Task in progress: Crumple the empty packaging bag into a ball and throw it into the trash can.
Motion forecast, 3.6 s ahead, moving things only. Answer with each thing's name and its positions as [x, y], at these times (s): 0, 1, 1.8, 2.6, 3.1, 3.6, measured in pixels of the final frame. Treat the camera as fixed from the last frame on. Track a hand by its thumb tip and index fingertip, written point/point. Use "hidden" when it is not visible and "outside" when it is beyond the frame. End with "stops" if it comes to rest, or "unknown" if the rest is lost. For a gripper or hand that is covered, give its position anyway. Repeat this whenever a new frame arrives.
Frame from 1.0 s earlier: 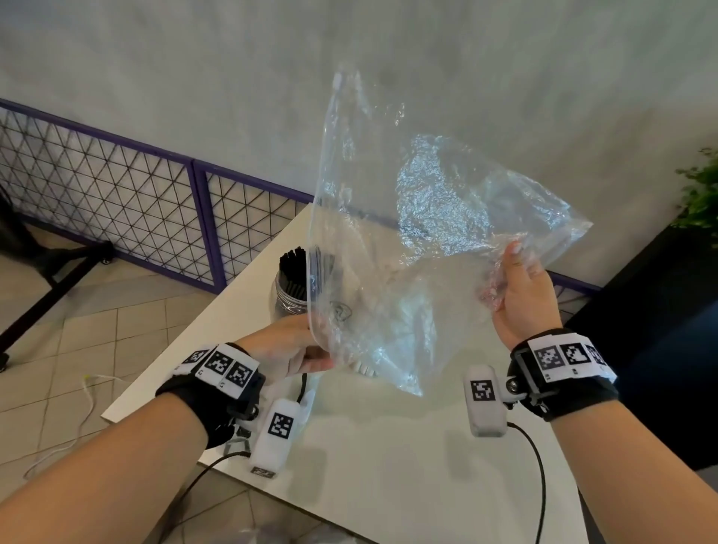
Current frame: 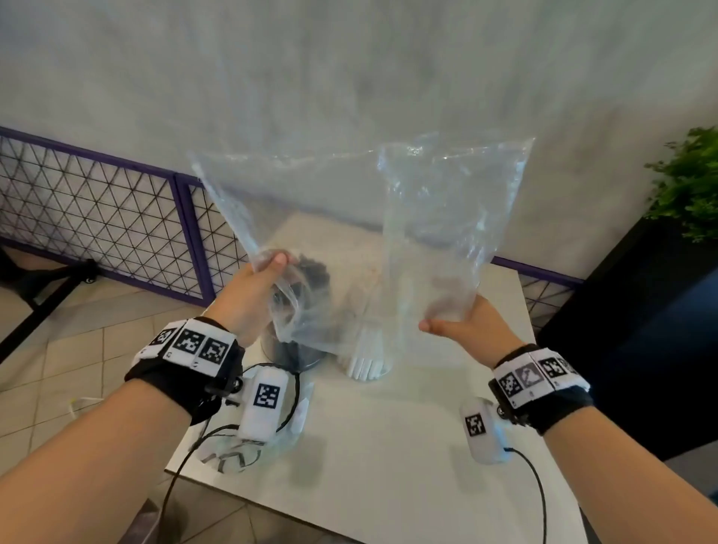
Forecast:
clear plastic bag: [370, 241] [360, 219] [364, 262] [371, 251] [337, 208] [307, 226]
left hand: [288, 257]/[297, 269] [330, 276]/[355, 256] [341, 278]/[369, 273] [342, 267]/[330, 255] [316, 200]/[338, 204] [305, 218]/[310, 208]
right hand: [420, 325]/[428, 297] [386, 269]/[432, 172] [333, 331]/[395, 221] [376, 282]/[379, 229] [371, 211]/[363, 201] [287, 258]/[325, 196]

